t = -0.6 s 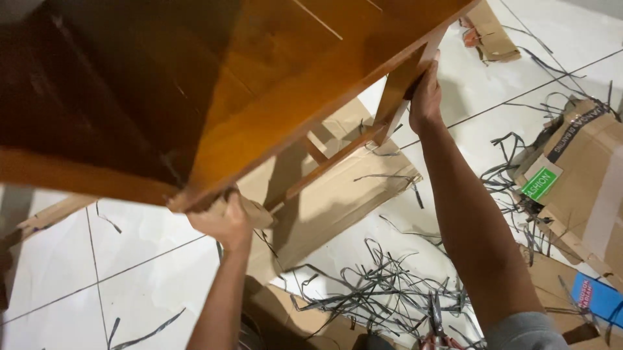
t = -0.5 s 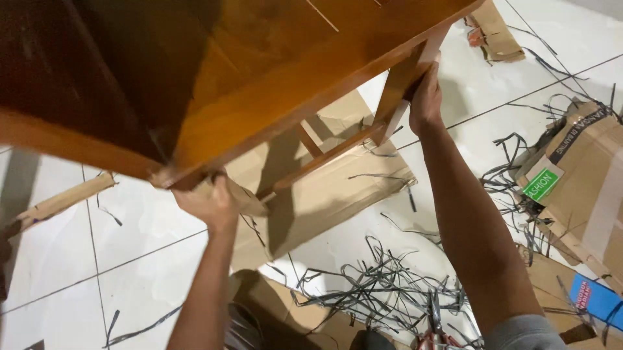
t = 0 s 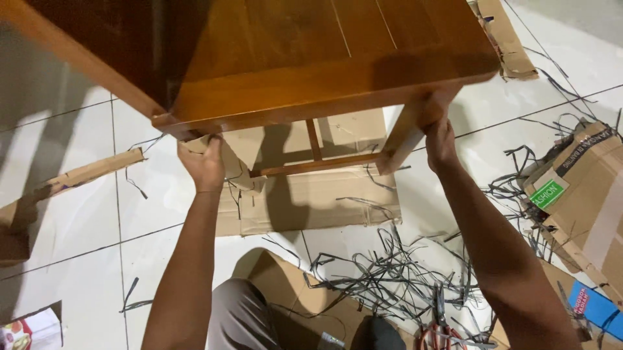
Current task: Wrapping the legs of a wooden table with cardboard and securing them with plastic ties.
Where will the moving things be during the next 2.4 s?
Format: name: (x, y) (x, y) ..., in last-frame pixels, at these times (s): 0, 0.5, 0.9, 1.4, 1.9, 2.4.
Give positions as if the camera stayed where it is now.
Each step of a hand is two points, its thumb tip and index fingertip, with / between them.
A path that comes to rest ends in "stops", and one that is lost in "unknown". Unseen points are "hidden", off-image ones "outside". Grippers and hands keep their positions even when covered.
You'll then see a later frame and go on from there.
wooden chair-like table: (282, 73) (291, 85) (383, 151) stops
left hand: (222, 136)/(202, 120) (224, 154)/(207, 137) (270, 216)/(243, 201) (387, 283)/(393, 275) (412, 296)/(415, 291) (405, 300)/(413, 296)
right hand: (432, 107)/(427, 108) (445, 143)/(438, 142) (440, 192)/(422, 187) (481, 297)/(475, 298) outside outside

